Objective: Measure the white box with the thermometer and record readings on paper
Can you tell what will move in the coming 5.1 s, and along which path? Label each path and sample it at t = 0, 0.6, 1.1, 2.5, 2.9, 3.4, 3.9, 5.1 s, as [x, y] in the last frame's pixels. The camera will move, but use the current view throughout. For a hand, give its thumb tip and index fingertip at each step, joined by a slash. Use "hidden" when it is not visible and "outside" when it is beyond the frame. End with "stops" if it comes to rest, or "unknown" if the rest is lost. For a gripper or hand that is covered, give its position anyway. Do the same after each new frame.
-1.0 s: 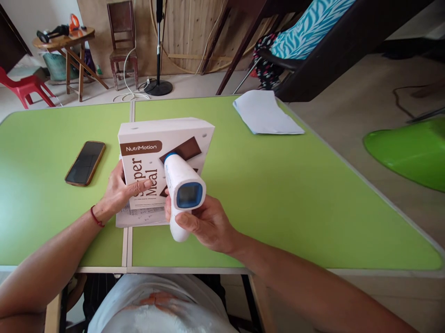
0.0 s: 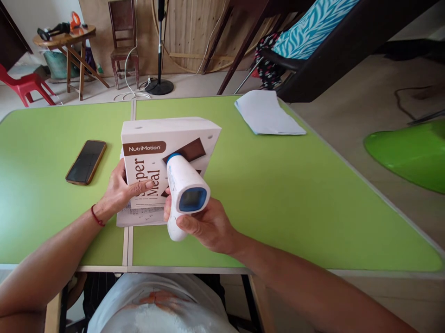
white NutriMotion Super Meal box: [165, 165] [157, 152] [140, 146] stops
white and blue infrared thermometer: [185, 195] [179, 180] [188, 168] [192, 173] stops
black pen: hidden [161, 197] [161, 197] [217, 196] [220, 191] [210, 196] [209, 197] [214, 196]
left hand: [156, 184]/[144, 163] [146, 178]/[135, 156] [132, 171]/[119, 141] [124, 172]/[100, 133] [162, 201]/[168, 195] [156, 205]/[168, 201] [157, 205]/[167, 202] [162, 207]/[167, 203]
right hand: [175, 222]/[169, 204] [175, 212]/[173, 193] [187, 174]/[188, 161] [187, 193]/[187, 193] [187, 190]/[189, 194] [182, 194]/[184, 197] [179, 194]/[184, 199] [183, 195]/[188, 199]

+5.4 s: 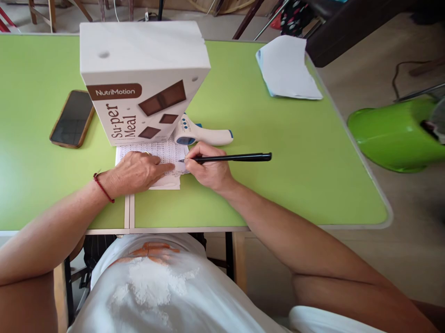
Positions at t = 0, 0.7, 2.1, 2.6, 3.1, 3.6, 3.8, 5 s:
white NutriMotion Super Meal box: [143, 92] [143, 92] [143, 92] [143, 92] [146, 94] [149, 97] [176, 123] [177, 123]
white and blue infrared thermometer: [200, 134] [200, 134] [200, 134] [200, 134] [194, 132] [246, 132] [233, 139] [218, 142]
black pen: [226, 158] [228, 158] [200, 166] [183, 177] stops
left hand: [160, 173]/[166, 169] [157, 173]/[167, 169] [192, 207]/[180, 211] unknown
right hand: [185, 159]/[190, 165] [187, 160]/[190, 164] [211, 158]/[204, 163] [203, 175]/[203, 180] [192, 146]/[197, 122] [215, 162]/[209, 141] [218, 183]/[195, 168] [203, 178]/[194, 176]

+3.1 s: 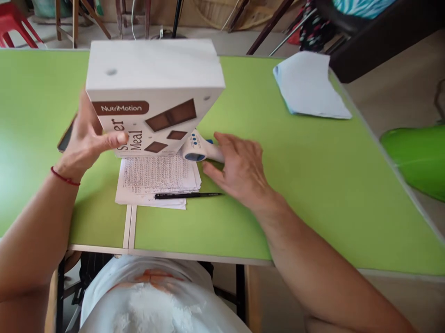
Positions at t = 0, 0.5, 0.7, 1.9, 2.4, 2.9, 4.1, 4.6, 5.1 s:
white NutriMotion Super Meal box: [156, 111] [158, 113] [184, 142] [185, 143] [185, 143] [185, 130] [140, 104] [145, 97] [145, 97]
white and blue infrared thermometer: [204, 149] [266, 163] [247, 177] [230, 175] [231, 175] [235, 177] [209, 142] [218, 145] [218, 145]
black pen: [188, 195] [188, 195] [188, 195] [188, 195] [188, 195] [188, 195] [188, 195] [192, 190] [260, 175]
right hand: [202, 162]/[208, 138] [228, 189]/[221, 164] [231, 220]/[204, 195] [213, 210]/[203, 202] [214, 214]/[203, 204] [209, 224]/[198, 196] [214, 161]/[205, 156] [209, 191]/[213, 198] [204, 173]/[208, 173]

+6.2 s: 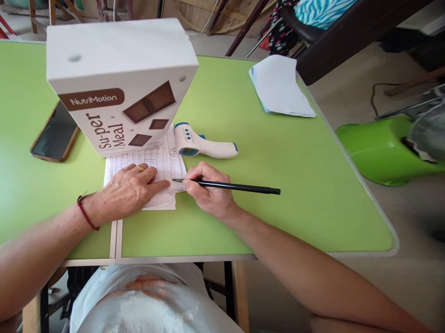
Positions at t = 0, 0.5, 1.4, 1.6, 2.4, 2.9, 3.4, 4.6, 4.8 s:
black pen: [227, 186] [224, 189] [227, 188] [229, 189] [234, 187] [235, 187] [236, 188] [180, 202] [176, 204]
left hand: [154, 188]/[164, 185] [152, 187]/[164, 184] [154, 187]/[163, 185] [155, 187]/[163, 184] [154, 186]/[163, 184] [153, 187]/[163, 185] [153, 187]/[164, 184] [107, 125]/[38, 59] [121, 145]/[101, 107]
right hand: [184, 181]/[191, 187] [184, 181]/[190, 188] [185, 182]/[192, 189] [185, 182]/[192, 188] [187, 181]/[194, 188] [189, 181]/[195, 188] [189, 180]/[196, 186] [196, 187]/[191, 187] [200, 175]/[194, 167]

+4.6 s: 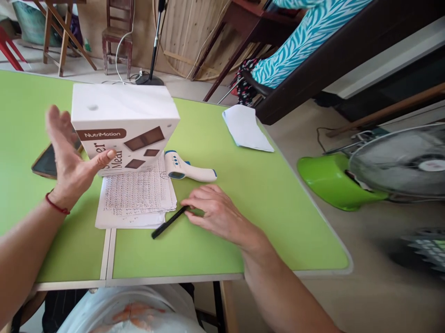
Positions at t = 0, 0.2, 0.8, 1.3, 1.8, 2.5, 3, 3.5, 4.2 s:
white NutriMotion Super Meal box: [125, 132] [129, 132] [131, 133] [137, 136] [141, 143] [141, 142] [141, 141] [131, 121] hidden
white and blue infrared thermometer: [188, 170] [188, 170] [183, 167] [206, 174] [174, 182] [173, 182] [173, 182] [168, 173] [182, 165]
left hand: [113, 150]/[67, 101] [122, 167]/[107, 134] [121, 167]/[104, 133] [126, 166]/[114, 142] [130, 168]/[116, 146] [130, 167]/[117, 146] [128, 168]/[115, 144] [118, 160]/[102, 130] unknown
right hand: [186, 208]/[182, 207] [189, 197]/[184, 189] [190, 177]/[180, 163] [188, 193]/[178, 177] [159, 198]/[160, 191] [158, 197]/[165, 196] [158, 198]/[164, 195] [158, 197]/[161, 188] [191, 174]/[183, 159]

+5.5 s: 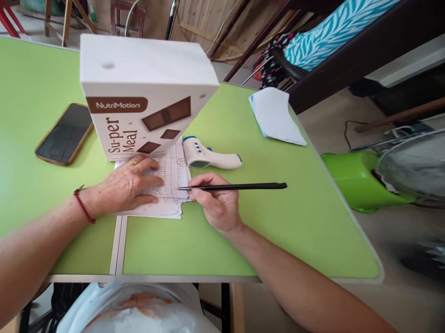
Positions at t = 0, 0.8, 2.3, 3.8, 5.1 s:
black pen: [233, 187] [240, 199] [241, 199] [244, 200] [182, 204]
left hand: [157, 197]/[161, 185] [163, 205]/[176, 192] [164, 206]/[176, 193] [163, 206]/[175, 193] [158, 178]/[155, 174]
right hand: [190, 190]/[193, 189] [191, 192]/[196, 197] [193, 192]/[198, 198] [195, 191]/[200, 197] [202, 190]/[192, 190]

